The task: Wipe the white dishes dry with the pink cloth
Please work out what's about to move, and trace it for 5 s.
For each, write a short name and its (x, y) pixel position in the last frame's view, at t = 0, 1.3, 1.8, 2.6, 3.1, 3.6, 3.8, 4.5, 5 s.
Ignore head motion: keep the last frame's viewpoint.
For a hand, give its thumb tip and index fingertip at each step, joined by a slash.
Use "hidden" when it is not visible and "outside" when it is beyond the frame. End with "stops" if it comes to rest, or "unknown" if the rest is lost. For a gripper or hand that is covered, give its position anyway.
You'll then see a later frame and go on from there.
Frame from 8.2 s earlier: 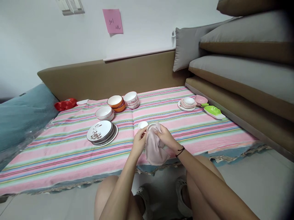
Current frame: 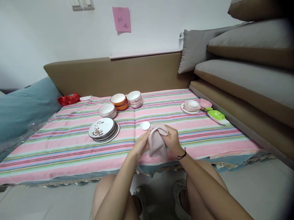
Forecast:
small white bowl: hidden (149, 133) (150, 130) (154, 135) (153, 129) stops
left hand: (151, 129)/(156, 133) (156, 140)/(150, 126) (153, 138)/(149, 123) (157, 141)/(157, 126) (155, 135)/(151, 122) (154, 141)/(157, 126) (156, 138)/(150, 123) (156, 140)/(153, 124) (156, 136)/(150, 122)
right hand: (160, 131)/(158, 132) (154, 134)/(152, 128) (157, 130)/(154, 129) (158, 129)/(156, 130) (159, 128)/(157, 127) (161, 125)/(160, 129) (162, 124)/(160, 127) (161, 124)/(160, 127) (157, 132)/(155, 127)

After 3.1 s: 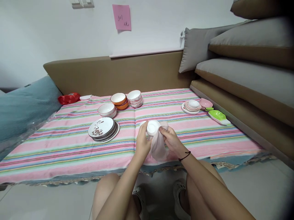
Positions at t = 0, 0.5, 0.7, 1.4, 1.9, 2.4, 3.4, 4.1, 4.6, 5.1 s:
left hand: (155, 135)/(151, 122) (154, 141)/(157, 126) (156, 138)/(150, 122) (156, 140)/(153, 124) (156, 136)/(150, 121) (155, 137)/(150, 123) (157, 136)/(151, 132) (157, 137)/(151, 132) (157, 138)/(151, 133) (159, 140)/(153, 133)
right hand: (159, 127)/(157, 127) (161, 124)/(160, 128) (162, 124)/(160, 126) (161, 124)/(160, 127) (157, 132)/(155, 127) (157, 128)/(157, 129) (158, 129)/(164, 138) stops

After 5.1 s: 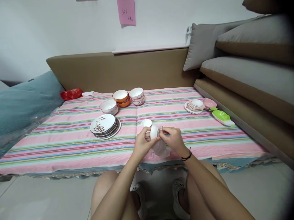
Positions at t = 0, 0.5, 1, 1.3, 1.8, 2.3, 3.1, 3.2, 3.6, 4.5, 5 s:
left hand: (161, 138)/(155, 131) (158, 135)/(152, 130) (159, 135)/(152, 129) (157, 133)/(152, 128) (158, 135)/(154, 127) (158, 135)/(153, 129) (161, 137)/(158, 131) (161, 137)/(158, 131) (161, 138)/(158, 131) (161, 137)/(158, 130) (158, 132)/(153, 126)
right hand: (161, 131)/(165, 137) (161, 129)/(165, 137) (159, 127)/(162, 133) (160, 127)/(157, 125) (161, 127)/(157, 124) (160, 127)/(157, 123) (162, 129)/(158, 124) (162, 129)/(158, 124) (163, 130)/(158, 126) (163, 130)/(159, 127) (161, 125)/(156, 123)

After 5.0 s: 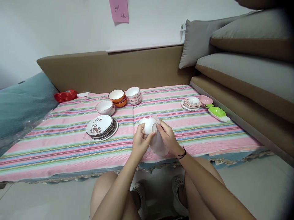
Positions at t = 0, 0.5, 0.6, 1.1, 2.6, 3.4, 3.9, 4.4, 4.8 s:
right hand: (158, 124)/(152, 123) (157, 125)/(153, 124) (158, 125)/(155, 126) (159, 126)/(161, 133) (157, 124)/(153, 123) (158, 123)/(152, 122) (154, 129)/(151, 123) (156, 130)/(153, 128) (158, 130)/(155, 127)

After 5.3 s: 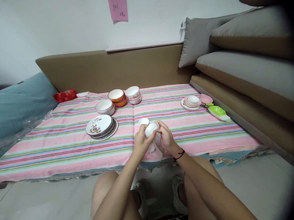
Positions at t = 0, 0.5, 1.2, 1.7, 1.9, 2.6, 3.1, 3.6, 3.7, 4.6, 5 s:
pink cloth: (157, 144) (156, 146) (153, 144) (155, 146) (156, 146) (154, 143) (154, 142) (153, 144) (153, 145) (151, 144) (150, 145)
small white bowl: (151, 130) (151, 129) (146, 128) (149, 130) (150, 130) (145, 127) (145, 128) (144, 131) stops
left hand: (155, 132)/(151, 130) (155, 131)/(151, 129) (152, 128)/(147, 128) (156, 132)/(149, 129) (156, 133)/(149, 129) (152, 130)/(144, 127) (151, 129)/(144, 127) (150, 130)/(145, 130) (151, 130)/(147, 130) (149, 129)/(146, 128) (149, 132)/(148, 131)
right hand: (158, 129)/(154, 127) (158, 134)/(154, 127) (153, 128)/(151, 122) (155, 130)/(152, 123) (155, 130)/(153, 122) (153, 127)/(151, 119) (152, 128)/(150, 120) (152, 131)/(157, 136) (152, 132)/(155, 136) (153, 131)/(157, 136) (152, 132)/(154, 138)

